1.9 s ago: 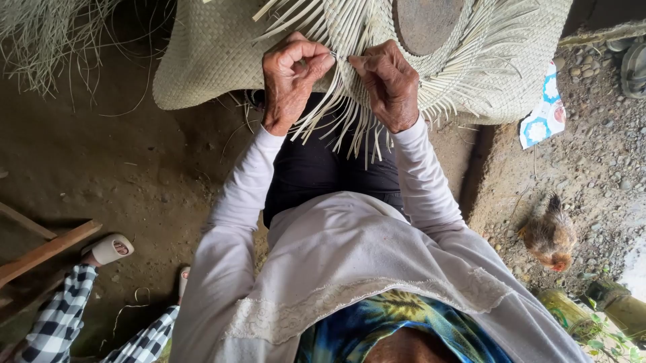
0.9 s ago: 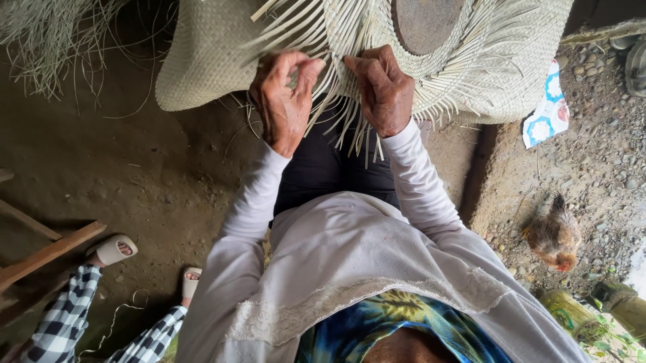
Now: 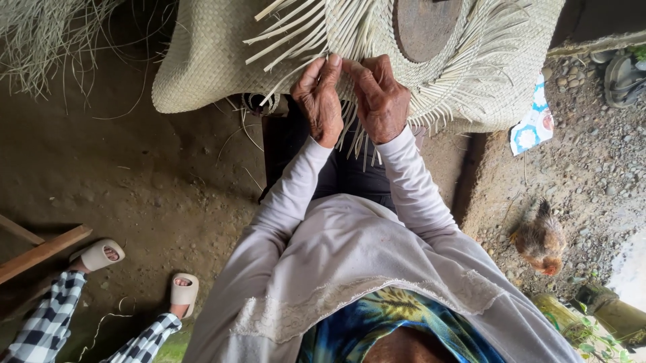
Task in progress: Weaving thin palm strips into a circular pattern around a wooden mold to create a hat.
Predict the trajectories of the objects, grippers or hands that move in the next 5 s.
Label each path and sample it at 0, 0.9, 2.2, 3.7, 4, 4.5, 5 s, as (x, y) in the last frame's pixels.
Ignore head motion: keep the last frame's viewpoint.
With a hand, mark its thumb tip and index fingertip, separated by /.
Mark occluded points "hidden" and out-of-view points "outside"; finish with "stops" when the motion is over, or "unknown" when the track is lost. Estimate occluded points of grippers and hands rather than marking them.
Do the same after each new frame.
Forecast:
left hand: (334, 60)/(338, 61) (330, 58)/(323, 50) (336, 66)/(330, 52) (336, 69)/(330, 56) (333, 69)/(330, 56) stops
right hand: (359, 75)/(344, 62) (408, 88)/(386, 71) (380, 80)/(357, 65) (376, 77)/(353, 67) (362, 77)/(349, 69) stops

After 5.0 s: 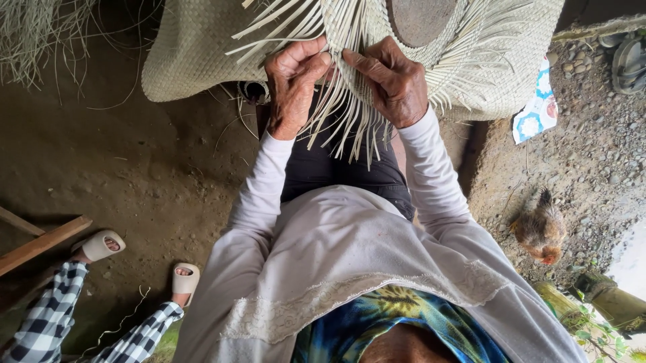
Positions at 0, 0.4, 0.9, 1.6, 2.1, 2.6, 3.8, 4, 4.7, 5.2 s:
left hand: (328, 59)/(326, 42) (319, 65)/(310, 46) (330, 90)/(330, 85) (334, 55)/(327, 46) (340, 55)/(328, 47) (340, 50)/(330, 46) (335, 55)/(336, 55) (332, 56)/(326, 53) (332, 54)/(328, 51) (330, 61)/(327, 48)
right hand: (359, 65)/(345, 55) (354, 57)/(349, 57) (354, 59)/(350, 60) (354, 59)/(354, 62) (355, 60)/(357, 64) (355, 59)/(352, 61) (365, 71)/(343, 49) (381, 70)/(359, 56) (398, 89)/(385, 87) (376, 76)/(353, 63)

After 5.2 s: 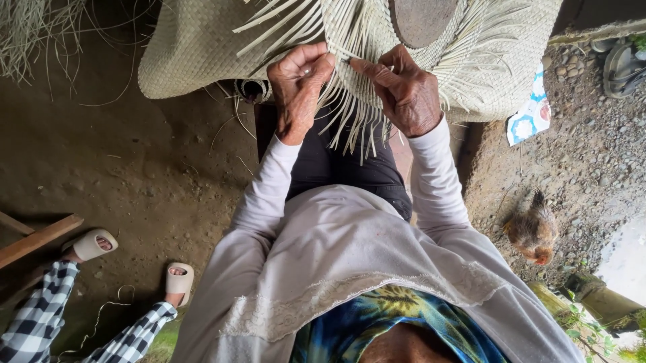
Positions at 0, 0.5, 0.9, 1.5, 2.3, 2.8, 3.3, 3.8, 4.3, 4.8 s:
left hand: (332, 60)/(329, 47) (336, 61)/(331, 47) (338, 60)/(332, 49) (336, 64)/(332, 50) (331, 61)/(329, 47) (329, 60)/(328, 46) (331, 60)/(330, 46) (316, 73)/(317, 54) (331, 85)/(326, 82) (330, 59)/(326, 51)
right hand: (376, 75)/(354, 62) (381, 78)/(357, 62) (373, 67)/(354, 58) (373, 70)/(354, 62) (379, 69)/(349, 59) (368, 71)/(345, 55) (367, 67)/(347, 58) (356, 60)/(350, 60) stops

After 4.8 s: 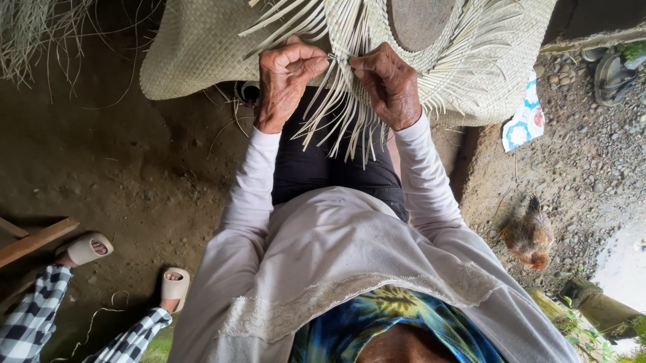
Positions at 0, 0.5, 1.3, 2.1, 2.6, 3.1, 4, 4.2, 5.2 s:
partly woven palm hat with loose strips: (372, 24) (371, 25) (371, 25) (371, 26) (371, 25) (372, 26) (365, 18) (362, 16) outside
left hand: (329, 63)/(325, 56) (328, 62)/(325, 52) (332, 60)/(322, 53) (331, 63)/(324, 58) (336, 62)/(327, 49) (330, 54)/(328, 35) (329, 56)/(330, 57) (325, 47)/(325, 49) (357, 88)/(357, 78)
right hand: (356, 67)/(353, 67) (355, 67)/(352, 67) (353, 68)/(351, 67) (354, 70)/(352, 68) (354, 69)/(352, 69) (351, 67)/(353, 71) (357, 77)/(333, 58) (384, 85)/(352, 63) (446, 296)/(452, 318)

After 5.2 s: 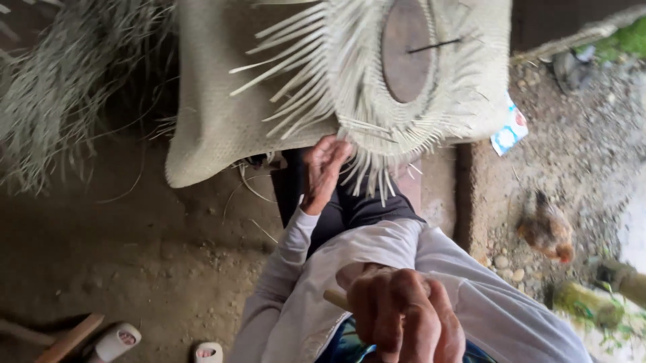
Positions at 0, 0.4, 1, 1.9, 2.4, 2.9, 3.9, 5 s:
partly woven palm hat with loose strips: (365, 73) (362, 83) (349, 92) (345, 92) (341, 91) (341, 92) (341, 90) (176, 114)
left hand: (347, 151)/(346, 142) (348, 144)/(345, 139) (312, 132)/(312, 125) (306, 127)/(306, 118) (309, 130)/(306, 117) (310, 128)/(307, 115) (309, 126)/(306, 114) (187, 179)/(181, 174)
right hand: (432, 348)/outside (382, 195)/(368, 190) (364, 146)/(347, 142) (362, 140)/(335, 130) (355, 137)/(331, 130) (347, 138)/(328, 127) (338, 129)/(328, 122) (239, 166)/(221, 168)

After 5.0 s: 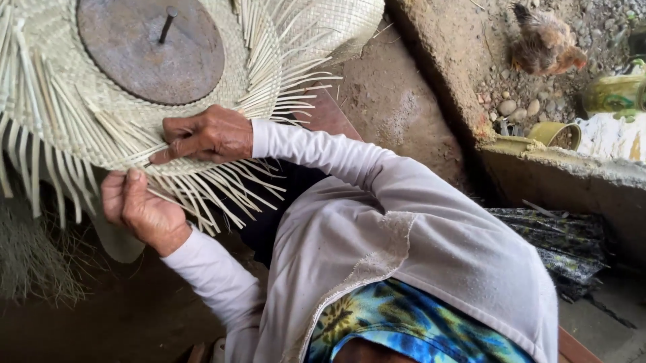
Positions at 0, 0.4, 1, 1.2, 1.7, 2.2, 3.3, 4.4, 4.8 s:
partly woven palm hat with loose strips: (96, 109) (254, 56) (298, 45) stops
left hand: (135, 175)/(126, 171) (236, 109)/(226, 95) (262, 93)/(252, 77) (262, 94)/(254, 77) (261, 95)/(253, 76) (265, 96)/(256, 75) (258, 93)/(251, 89) (266, 82)/(252, 76) (280, 99)/(263, 121)
right hand: (184, 155)/(157, 162) (270, 107)/(252, 100) (302, 96)/(280, 83) (298, 97)/(275, 83) (297, 94)/(275, 85) (284, 89)/(282, 90) stops

